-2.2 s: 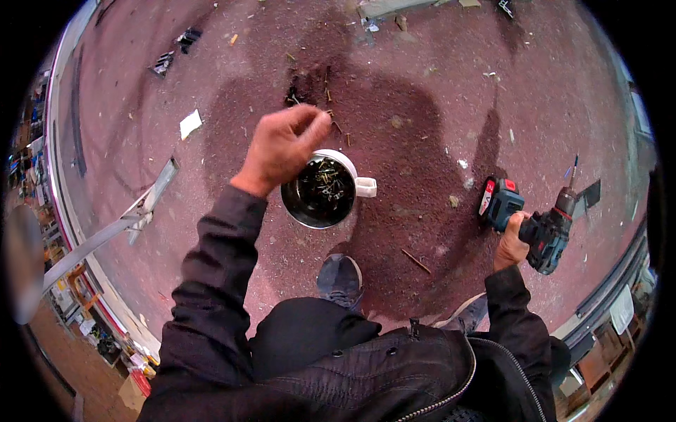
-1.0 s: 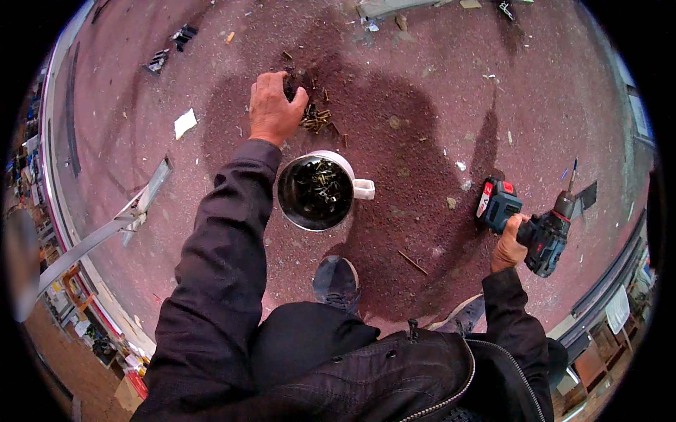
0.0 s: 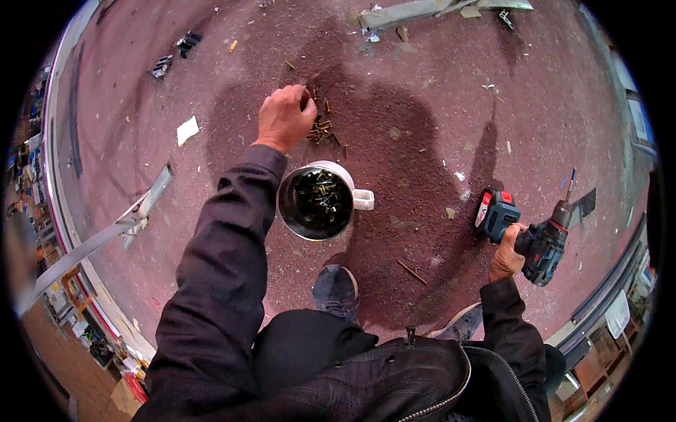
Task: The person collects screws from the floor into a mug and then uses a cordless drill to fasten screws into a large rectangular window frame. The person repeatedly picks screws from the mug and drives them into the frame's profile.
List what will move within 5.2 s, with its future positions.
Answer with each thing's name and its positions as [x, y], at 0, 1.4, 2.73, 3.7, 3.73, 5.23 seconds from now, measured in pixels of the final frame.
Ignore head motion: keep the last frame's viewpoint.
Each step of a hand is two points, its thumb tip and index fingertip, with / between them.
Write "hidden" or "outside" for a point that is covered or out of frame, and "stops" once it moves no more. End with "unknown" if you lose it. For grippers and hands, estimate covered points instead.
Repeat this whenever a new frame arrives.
handful of screws: [320, 129] [322, 125] [320, 127] [309, 123] [308, 123] [286, 162]
left hand: [311, 101]/[305, 101] [326, 101]/[314, 85] [329, 133]/[327, 115] [317, 118]/[312, 111] [318, 118]/[312, 111] [290, 124]/[292, 129]

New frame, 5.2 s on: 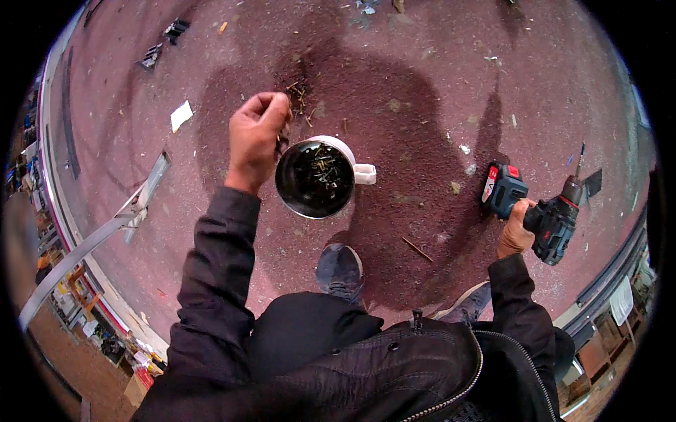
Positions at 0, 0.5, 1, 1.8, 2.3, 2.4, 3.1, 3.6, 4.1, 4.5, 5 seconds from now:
handful of screws: [282, 137] [325, 173] hidden hidden hidden hidden hidden hidden hidden hidden hidden
handful of dark screws: hidden [280, 111] [280, 111] [280, 111] [284, 110] [287, 107] [293, 99] [301, 95] [303, 93] [295, 102] [299, 105]
left hand: [285, 99]/[288, 104] [336, 170]/[328, 159] [268, 119]/[265, 115] [255, 139]/[238, 128] [293, 121]/[277, 96] [297, 121]/[282, 92] [298, 113]/[282, 85] [312, 107]/[291, 79] [311, 95]/[298, 81] [301, 101]/[297, 93] [302, 109]/[298, 98]

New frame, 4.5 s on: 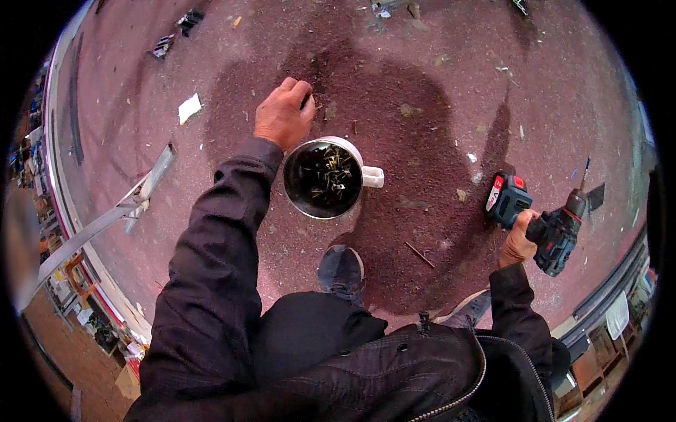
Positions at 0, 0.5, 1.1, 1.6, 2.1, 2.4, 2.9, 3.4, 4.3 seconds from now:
handful of dark screws: [306, 100] [310, 104] [305, 100] [283, 97] [329, 169] hidden hidden hidden hidden
left hand: [312, 100]/[308, 92] [313, 108]/[309, 97] [310, 102]/[305, 93] [300, 98]/[296, 92] [335, 174]/[333, 158] [290, 123]/[288, 120] [302, 123]/[290, 114] [317, 120]/[301, 98] [315, 115]/[313, 104]

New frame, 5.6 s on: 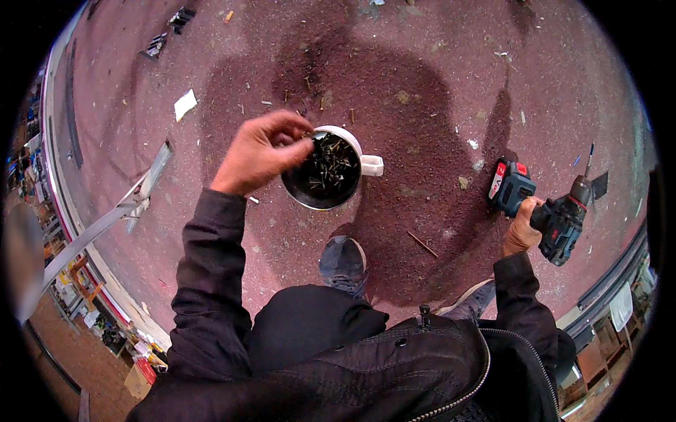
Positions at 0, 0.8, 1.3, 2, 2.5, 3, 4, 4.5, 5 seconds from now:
left hand: [305, 142]/[305, 130] [311, 84]/[299, 83] [286, 85]/[281, 84] [288, 102]/[283, 97] [309, 148]/[306, 147] [301, 112]/[286, 114] [308, 147]/[305, 145] [347, 107]/[334, 103] [355, 110]/[344, 102]

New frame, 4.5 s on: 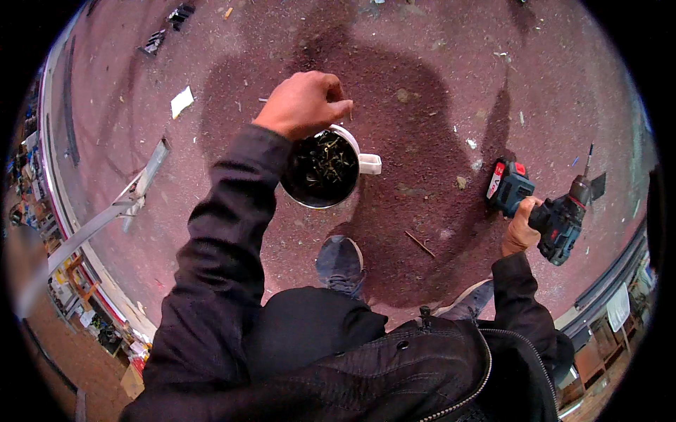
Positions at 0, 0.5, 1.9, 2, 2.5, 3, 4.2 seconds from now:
blue cordless drill: [549, 215] [550, 216] [540, 206] [542, 207] [522, 202] [499, 174] [558, 336]
white metal mug of screws: [319, 167] [319, 167] [335, 151] [343, 150] [381, 176] [475, 221] [408, 337]
left hand: [346, 104]/[332, 101] [354, 109]/[343, 101] [296, 167]/[282, 177] [300, 166]/[285, 176] [323, 180]/[300, 194] [439, 242]/[403, 250] [382, 357]/[364, 337]
right hand: [523, 206]/[531, 197] [528, 204]/[534, 197] [519, 195]/[527, 192] [519, 190]/[523, 190] [508, 193]/[514, 189] [485, 177]/[498, 181] [551, 347]/[560, 329]

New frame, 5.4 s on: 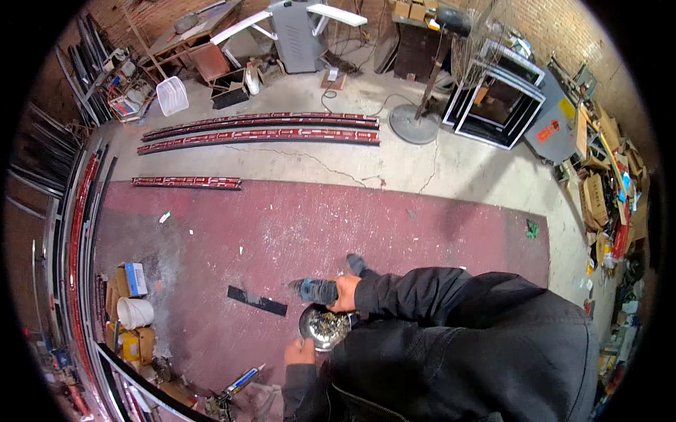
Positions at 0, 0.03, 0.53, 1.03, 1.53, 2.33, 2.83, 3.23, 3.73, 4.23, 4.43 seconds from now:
blue cordless drill: [316, 291] [321, 289] [364, 184] [392, 100] [398, 71] [414, 42] [419, 47] [419, 34] [418, 37] [418, 35] [419, 30]
white metal mug of screws: [325, 326] [328, 324] [356, 225] [367, 117] [368, 77] [390, 41] [395, 43] [399, 31] [398, 33] [400, 31] [402, 27]
left hand: [308, 340]/[306, 348] [308, 337]/[306, 346] [334, 227]/[325, 242] [321, 127]/[322, 137] [305, 100]/[310, 98] [358, 38]/[359, 38] [398, 4]/[399, 4] [401, 8]/[399, 5] [400, 13]/[402, 8] stops
right hand: [328, 305]/[318, 290] [330, 303]/[320, 288] [371, 206]/[359, 195] [387, 113]/[379, 97] [386, 80]/[388, 67] [403, 45]/[406, 37] [406, 46]/[411, 46] [408, 33]/[413, 32] [408, 36]/[413, 36] [409, 34]/[415, 33] [411, 30]/[417, 29]

